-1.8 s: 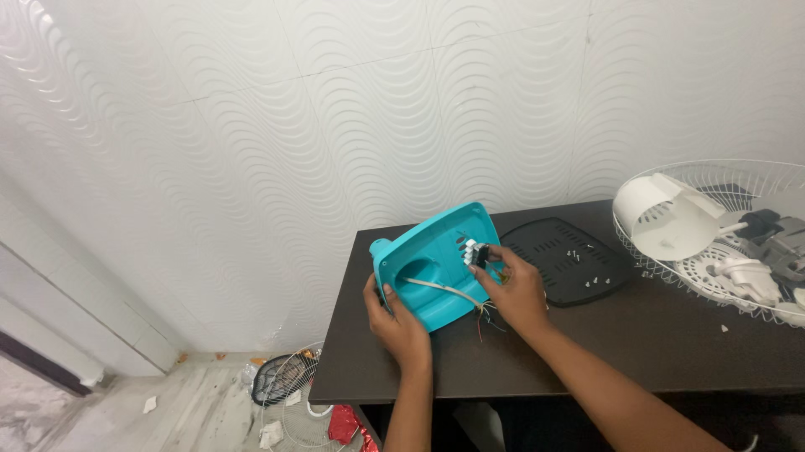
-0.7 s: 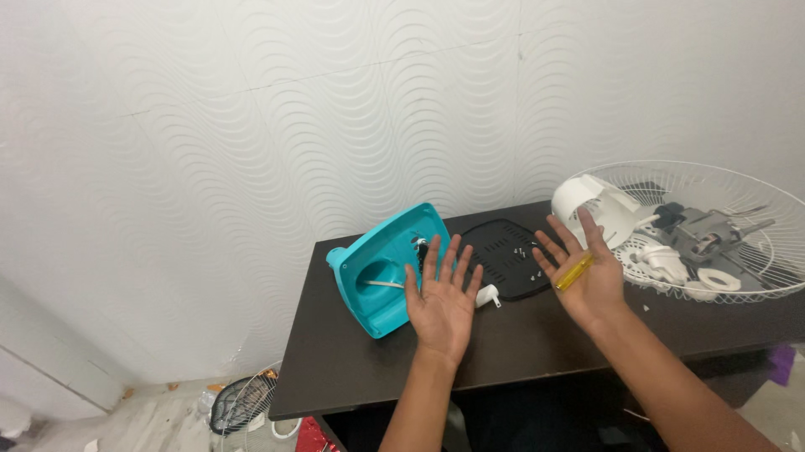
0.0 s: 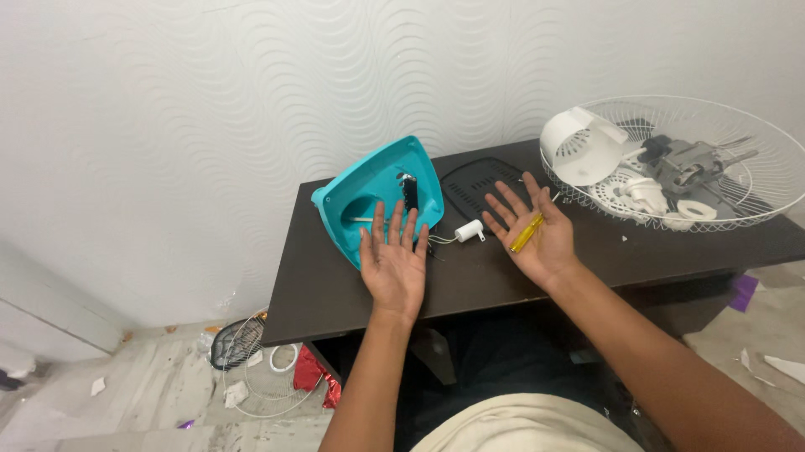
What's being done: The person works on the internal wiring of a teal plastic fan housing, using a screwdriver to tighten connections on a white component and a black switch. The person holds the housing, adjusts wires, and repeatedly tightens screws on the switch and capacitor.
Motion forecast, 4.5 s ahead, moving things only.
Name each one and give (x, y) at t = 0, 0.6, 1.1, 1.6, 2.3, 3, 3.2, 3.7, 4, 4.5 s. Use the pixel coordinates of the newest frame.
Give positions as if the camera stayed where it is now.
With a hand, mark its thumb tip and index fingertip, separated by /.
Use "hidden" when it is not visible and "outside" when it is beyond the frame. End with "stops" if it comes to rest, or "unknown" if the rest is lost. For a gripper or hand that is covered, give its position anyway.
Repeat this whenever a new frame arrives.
teal plastic fan housing: (380, 201) (380, 201) (374, 213) (350, 199) (386, 199) stops
black push-button switch: (410, 192) (410, 192) (395, 194) (405, 195) (388, 205) (396, 187) (389, 180) (371, 165) stops
white cylindrical capacitor: (469, 231) (469, 231) (469, 231) (469, 231) (469, 231) (469, 231) (469, 231) (469, 231) (450, 231) (438, 225)
yellow screwdriver: (528, 232) (478, 227) (465, 217) (454, 207) (442, 220) (450, 211) (449, 209) (465, 204) hidden hidden
left hand: (360, 229)/(382, 201) (373, 254)/(355, 231) (344, 256)/(324, 239) (288, 215)/(292, 209) (346, 213)/(347, 216) stops
right hand: (548, 185)/(525, 171) (445, 223)/(445, 222) (401, 215)/(412, 201) (420, 211)/(421, 208) (410, 228)/(414, 218) (421, 213)/(426, 198) (417, 207)/(424, 194) (441, 189)/(442, 200) (467, 254)/(456, 226) (448, 241)/(444, 225)

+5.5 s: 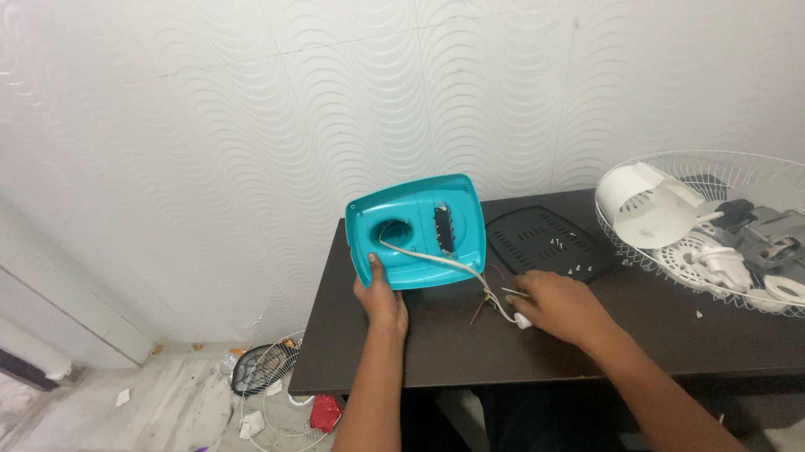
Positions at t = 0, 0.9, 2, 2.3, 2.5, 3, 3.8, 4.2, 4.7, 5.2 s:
teal plastic fan housing: (416, 234) (440, 243) (448, 243) (449, 241) (446, 241) (446, 239) (412, 233) (406, 236) (425, 240) (438, 247)
white cylindrical capacitor: (523, 320) (503, 314) (474, 305) (471, 306) (477, 309) (475, 312) (507, 278) (545, 245) (483, 328) (447, 275)
yellow screwdriver: (522, 295) (494, 270) (445, 264) (439, 257) (446, 258) (508, 270) (551, 265) (576, 262) (518, 341) (480, 283)
white cable with wires: (435, 259) (445, 249) (431, 243) (426, 238) (432, 235) (446, 248) (456, 235) stops
left hand: (370, 255)/(375, 254) (387, 251)/(397, 253) (396, 250)/(406, 258) (397, 250)/(405, 256) (394, 251)/(404, 256) (394, 246)/(404, 257) (368, 258)/(371, 252) (363, 260)/(368, 255) (372, 255)/(382, 252) (382, 253)/(387, 261)
right hand: (511, 299)/(514, 285) (479, 267)/(476, 257) (452, 256)/(437, 239) (451, 252)/(436, 234) (453, 258)/(445, 233) (488, 264)/(503, 264) (497, 287)/(501, 262) (541, 253)/(531, 235) (482, 349)/(469, 315) (448, 292)/(451, 253)

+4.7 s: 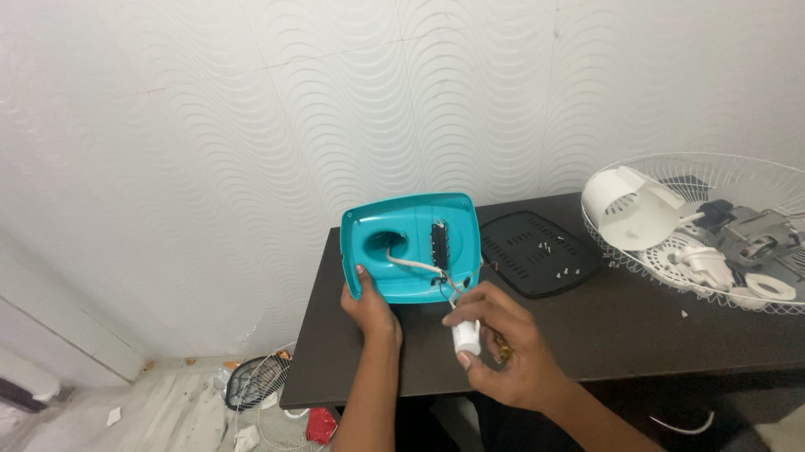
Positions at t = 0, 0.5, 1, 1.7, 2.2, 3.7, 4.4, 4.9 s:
teal plastic fan housing: (411, 249) (424, 255) (416, 252) (411, 252) (405, 247) (426, 245) (436, 249) (445, 249)
white cylindrical capacitor: (467, 336) (430, 283) (440, 311) (438, 321) (428, 323) (416, 320) stops
yellow screwdriver: (502, 348) (465, 290) hidden hidden hidden hidden hidden hidden
white cable with wires: (415, 264) (415, 264) (406, 247) (412, 262) (399, 260) (419, 255) (418, 257) (427, 258)
left hand: (358, 265)/(368, 262) (368, 263)/(374, 271) (399, 265)/(388, 243) (411, 267)/(409, 261) (393, 266)/(388, 258) (372, 263)/(373, 260) (391, 259)/(386, 260) (407, 267)/(398, 264)
right hand: (467, 357)/(453, 323) (434, 300)/(436, 261) (452, 320)/(435, 304) (450, 333)/(434, 318) (441, 341)/(427, 319) (455, 263)/(454, 255) (441, 267)/(445, 259) (440, 272)/(449, 271)

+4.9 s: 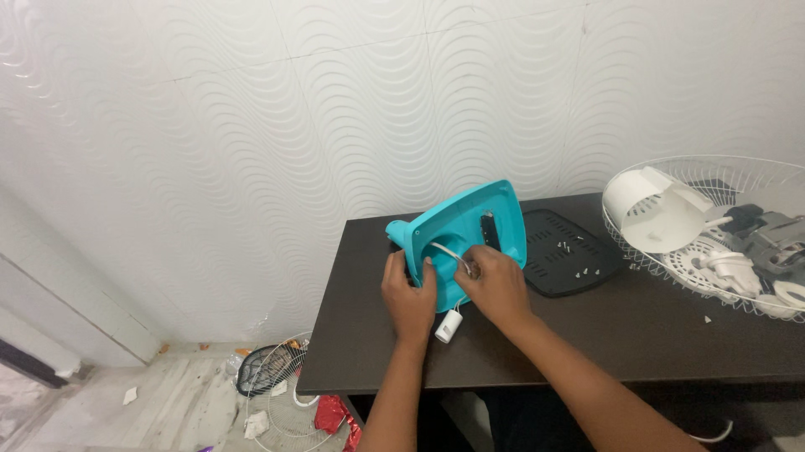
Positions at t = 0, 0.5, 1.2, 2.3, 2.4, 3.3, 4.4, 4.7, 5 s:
teal plastic fan housing: (465, 244) (466, 245) (463, 244) (461, 235) (459, 234) (441, 235) (458, 242) stops
white cylindrical capacitor: (448, 326) (448, 326) (458, 325) (487, 307) (491, 308) (488, 252) (456, 254) (463, 250) (462, 251)
yellow screwdriver: hidden hidden hidden (512, 298) (516, 297) (520, 252) (500, 245) (497, 247) (513, 243)
white cable with wires: (449, 252) (456, 246) (458, 258) (450, 253) (450, 262) (415, 258) hidden hidden hidden
left hand: (427, 261)/(418, 257) (420, 261)/(416, 256) (418, 255)/(411, 256) (464, 277)/(469, 255) (466, 280)/(466, 274) (443, 267)/(434, 265) (435, 275)/(427, 250) (453, 271)/(454, 250) (452, 270)/(451, 250)
right hand: (460, 267)/(469, 266) (468, 261)/(478, 260) (453, 346)/(452, 305) (498, 321)/(468, 284) (503, 317)/(472, 294) (485, 262)/(480, 246) (460, 254)/(470, 243) (462, 254)/(469, 244) (465, 250)/(466, 242)

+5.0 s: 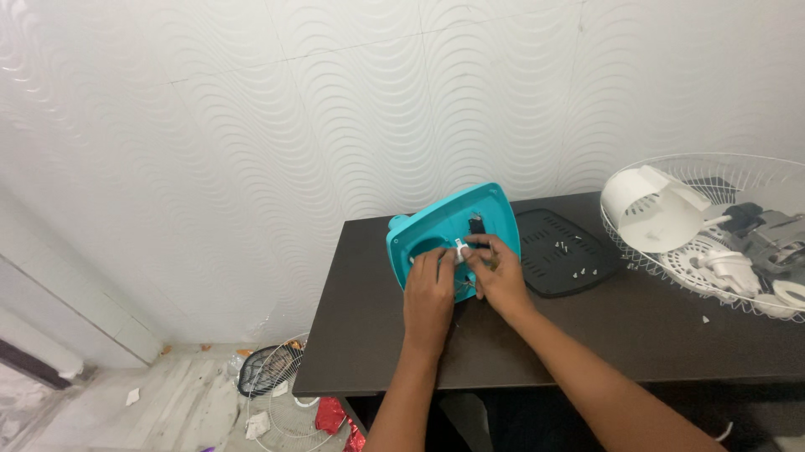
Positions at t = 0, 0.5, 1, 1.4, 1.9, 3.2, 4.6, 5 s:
white cylindrical capacitor: (460, 254) (452, 253) (451, 253) (452, 254) (452, 254) (459, 259) (468, 265) (470, 267)
yellow screwdriver: (513, 243) (540, 236) (567, 228) (608, 251) (600, 261) (504, 261) (506, 258) (508, 256)
left hand: (451, 271)/(451, 251) (439, 271)/(440, 251) (444, 268)/(441, 249) (445, 267)/(441, 251) (445, 268)/(440, 251) (452, 275)/(450, 256) (459, 281)/(459, 266) (472, 279)/(465, 263)
right hand: (465, 251)/(466, 243) (481, 240)/(465, 249) (541, 227)/(539, 229) (607, 268)/(603, 262) (595, 272)/(600, 270) (471, 260)/(469, 252) stops

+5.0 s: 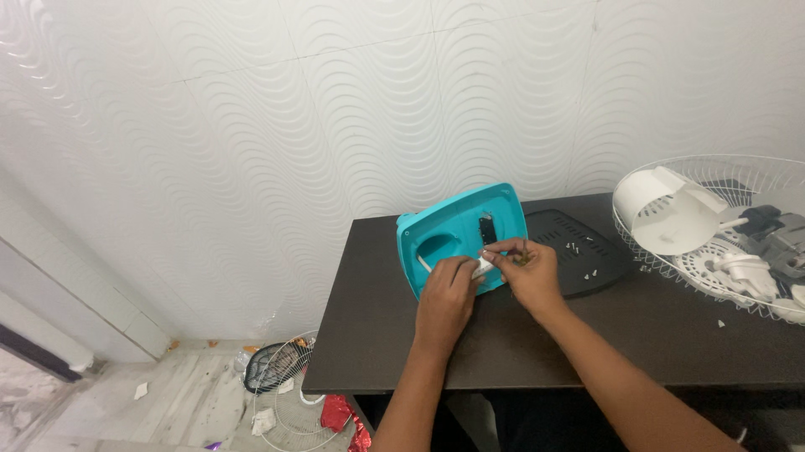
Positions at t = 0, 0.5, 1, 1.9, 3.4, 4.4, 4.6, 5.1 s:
white cylindrical capacitor: (482, 266) (463, 259) (464, 258) stops
yellow screwdriver: (521, 256) (503, 242) (502, 243) (494, 239) (486, 234) (497, 252) (491, 253) (488, 251)
white cable with wires: (425, 264) (441, 277) (455, 290) stops
left hand: (484, 279)/(477, 262) (413, 257)/(398, 233) (447, 258)/(435, 240) (462, 276)/(447, 260) stops
right hand: (485, 255)/(486, 251) (469, 246)/(470, 242) (468, 245)/(469, 240) (462, 245)/(463, 239) (456, 244)/(460, 234) (493, 260)/(487, 243) (486, 264)/(481, 246) (485, 261)/(481, 245)

